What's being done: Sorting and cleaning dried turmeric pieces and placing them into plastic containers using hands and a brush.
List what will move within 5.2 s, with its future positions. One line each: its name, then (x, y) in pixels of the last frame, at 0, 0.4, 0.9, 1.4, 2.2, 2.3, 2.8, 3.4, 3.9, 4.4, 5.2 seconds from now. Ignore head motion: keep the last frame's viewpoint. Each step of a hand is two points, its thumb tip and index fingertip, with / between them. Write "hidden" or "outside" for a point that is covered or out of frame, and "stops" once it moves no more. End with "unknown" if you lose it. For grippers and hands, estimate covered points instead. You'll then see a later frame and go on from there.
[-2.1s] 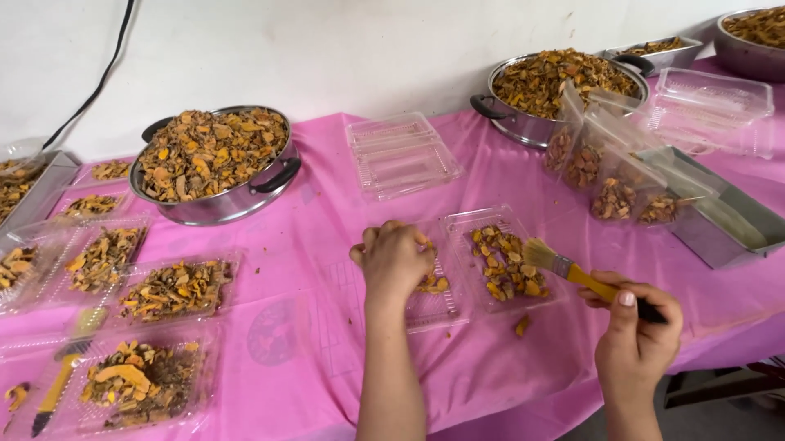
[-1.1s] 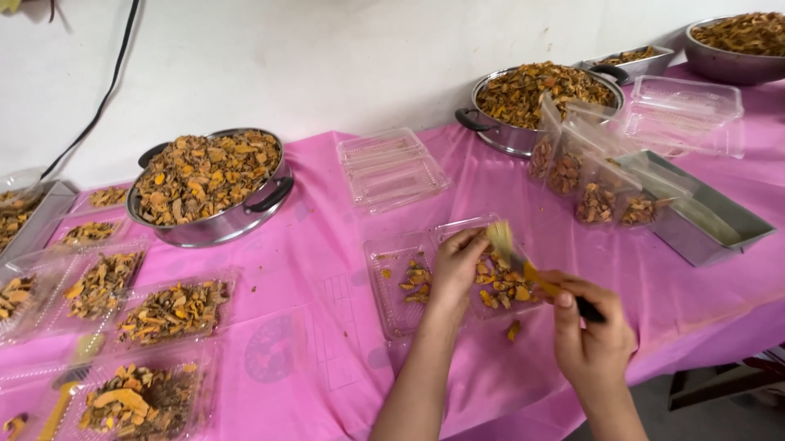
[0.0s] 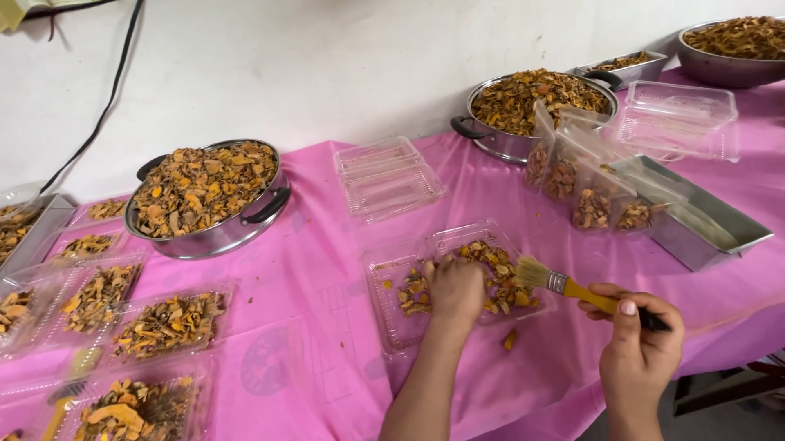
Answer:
yellow-handled brush: (589, 295) (550, 297) (531, 292) (584, 288) (582, 294) (551, 292) (574, 283) (590, 280) (585, 281) (529, 294) (586, 286)
small dried turmeric piece: hidden hidden hidden hidden (498, 253) (496, 251) (438, 242) hidden hidden hidden hidden
small dried turmeric piece: hidden hidden hidden hidden hidden hidden hidden hidden hidden (476, 249) (407, 270)
left hand: (490, 293)/(485, 292) (482, 250)/(485, 247) (477, 251)/(484, 248) (473, 278)/(471, 273) (496, 261)/(495, 249) (496, 259)/(495, 245) (436, 240)/(432, 227) (480, 294)/(473, 299) (471, 278)/(468, 281) (477, 254)/(487, 250) (406, 287)/(407, 287)
right hand: (629, 303)/(631, 302) (576, 307)/(571, 298) (544, 310)/(545, 296) (629, 292)/(628, 293) (618, 319)/(617, 311) (577, 315)/(573, 304) (613, 291)/(615, 289) (627, 285)/(630, 287) (621, 289)/(626, 289) (555, 311)/(553, 296) (628, 287)/(627, 288)

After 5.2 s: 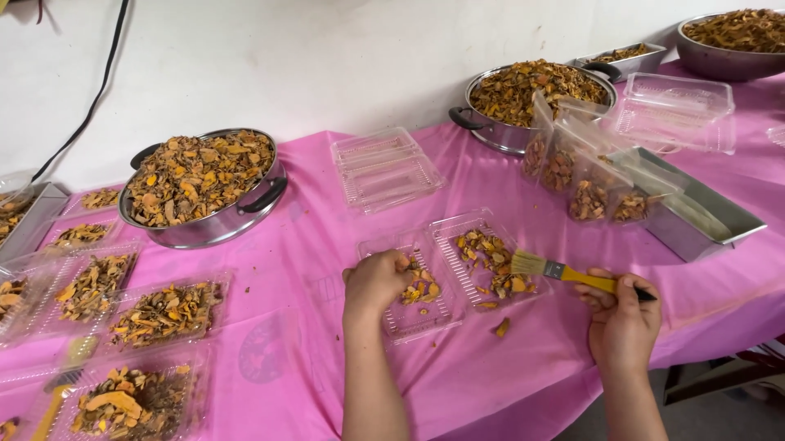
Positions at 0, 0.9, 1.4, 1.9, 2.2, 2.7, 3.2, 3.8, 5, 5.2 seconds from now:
broad dried turmeric slice: hidden hidden (503, 249) (470, 231) (471, 230) (476, 229) (474, 229) (477, 234) (482, 228) (482, 228)
left hand: (403, 279)/(405, 279) (528, 287)/(508, 276) (500, 252)/(500, 246) (471, 244)/(475, 217) (474, 236)/(477, 214) (473, 237)/(479, 215) (475, 234)/(476, 215) (475, 231)/(467, 226) (482, 232)/(479, 214) (481, 230)/(480, 214)

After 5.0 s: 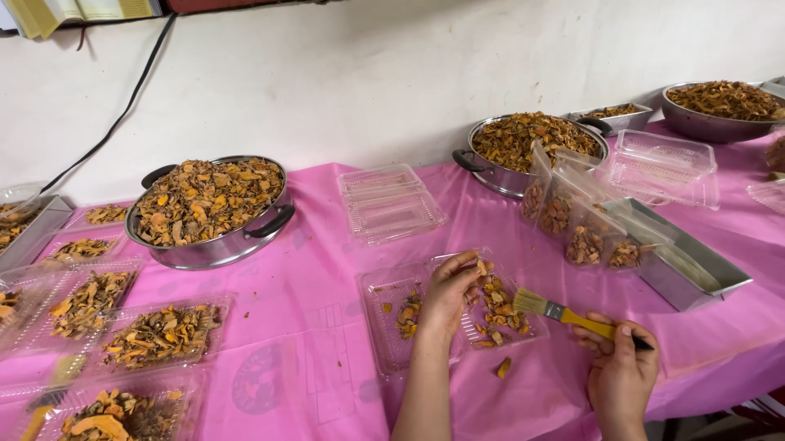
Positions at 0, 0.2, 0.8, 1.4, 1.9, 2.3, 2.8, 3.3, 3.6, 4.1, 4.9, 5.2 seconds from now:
yellow-handled brush: (580, 320) (581, 320) (583, 320) (581, 322) (523, 320) (546, 325) (564, 318) (576, 304) (540, 315) (588, 314) (582, 325) (577, 329)
broad dried turmeric slice: (481, 267) (481, 267) (480, 267) (480, 270) (479, 264) (472, 272) (475, 271) (464, 268) (465, 267) hidden hidden hidden
left hand: (481, 270)/(478, 253) (480, 269)/(479, 253) (479, 269)/(480, 254) (479, 272)/(480, 257) (479, 269)/(478, 250) (470, 270)/(473, 256) (472, 269)/(465, 246) (459, 267)/(462, 243) (459, 262)/(457, 246) (408, 280)/(415, 260) (462, 304)/(470, 305) (474, 282)/(480, 279)
right hand: (624, 326)/(622, 325) (625, 326)/(624, 325) (628, 326)/(627, 326) (626, 329)/(625, 330) (535, 332)/(532, 316) (575, 340)/(568, 330) (600, 359)/(592, 343) (621, 366)/(621, 341) (584, 350)/(577, 334) (636, 325)/(635, 324) (628, 330)/(620, 330) (621, 342)/(621, 340)

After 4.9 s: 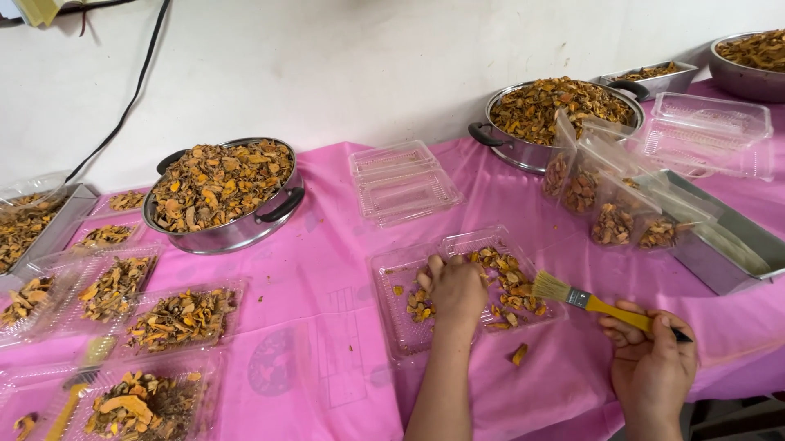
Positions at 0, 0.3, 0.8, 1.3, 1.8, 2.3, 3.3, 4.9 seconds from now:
yellow-handled brush: (607, 309) (601, 313) (588, 309) (550, 313) (592, 304) (593, 308) (555, 313) (572, 329)
small dried turmeric piece: hidden (495, 264) (490, 255) (486, 257) (461, 274) hidden hidden hidden
small dried turmeric piece: hidden hidden hidden hidden hidden hidden (508, 271) (490, 251)
left hand: (478, 286)/(486, 287) (491, 264)/(497, 261) (485, 255)/(492, 247) (486, 266)/(501, 246) (460, 301)/(467, 284) (495, 302)/(494, 306) (510, 270)/(516, 268) (488, 254)/(502, 250)
right hand: (658, 315)/(649, 314) (650, 327)/(650, 326) (634, 347)/(633, 331) (600, 340)/(592, 330) (645, 312)/(636, 312) (643, 317)/(642, 316) (573, 328)/(574, 315) (615, 337)/(600, 336)

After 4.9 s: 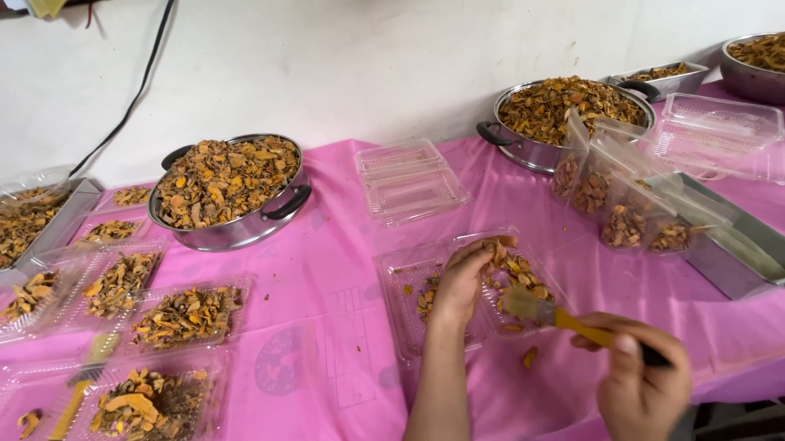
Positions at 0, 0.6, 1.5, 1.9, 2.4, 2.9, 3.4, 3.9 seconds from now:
yellow-handled brush: (579, 326) (614, 316) (614, 322) (614, 322) (603, 299) (581, 314) (607, 292) (581, 307)
small dried turmeric piece: hidden hidden hidden hidden (516, 266) (515, 252) stops
left hand: (494, 250)/(509, 247) (450, 281)/(452, 284) (524, 306)/(500, 297) (489, 306)/(497, 312) (512, 270)/(521, 264) (514, 259)/(517, 246) stops
right hand: (623, 334)/(607, 333) (667, 317)/(667, 317) (669, 324)/(668, 327) (670, 324)/(668, 327) (659, 328)/(664, 318) (623, 319)/(620, 315) (659, 324)/(657, 311) (612, 314)/(613, 307)

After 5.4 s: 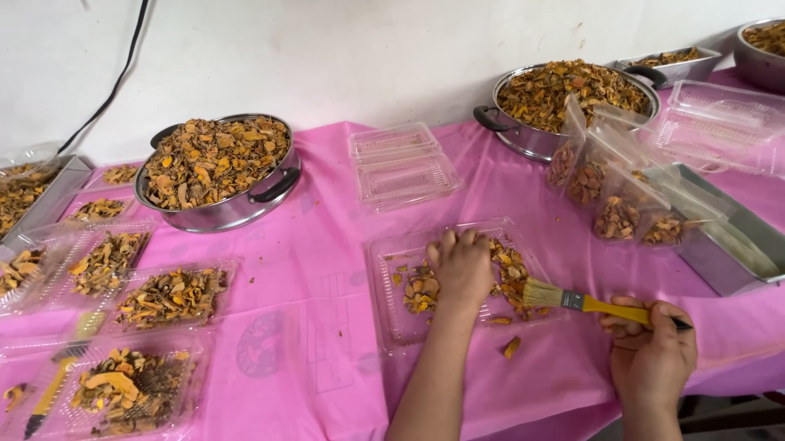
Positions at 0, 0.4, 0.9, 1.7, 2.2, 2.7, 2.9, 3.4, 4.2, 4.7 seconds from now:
yellow-handled brush: (604, 306) (602, 308) (599, 303) (553, 308) (605, 318) (576, 319) (592, 319) (611, 321) (583, 308) (557, 318)
small dried turmeric piece: hidden hidden hidden hidden hidden (505, 265) (505, 261) (441, 265) hidden hidden
small dried turmeric piece: hidden hidden hidden hidden hidden hidden hidden hidden (496, 263) (463, 255)
left hand: (476, 263)/(482, 246) (498, 287)/(479, 280) (489, 252)/(494, 249) (491, 261)/(503, 250) (458, 285)/(450, 284) (506, 271)/(515, 274) (503, 260)/(508, 257) (440, 284)/(444, 280) (496, 259)/(483, 279) (466, 250)/(471, 255)
right hand: (655, 307)/(655, 305) (654, 304)/(654, 305) (663, 324)/(665, 319) (596, 336)/(594, 322) (662, 336)/(662, 331) (624, 355)/(614, 338) (644, 358)/(645, 340) (666, 345)/(666, 336) (627, 345)/(622, 327) (592, 323)/(589, 320)

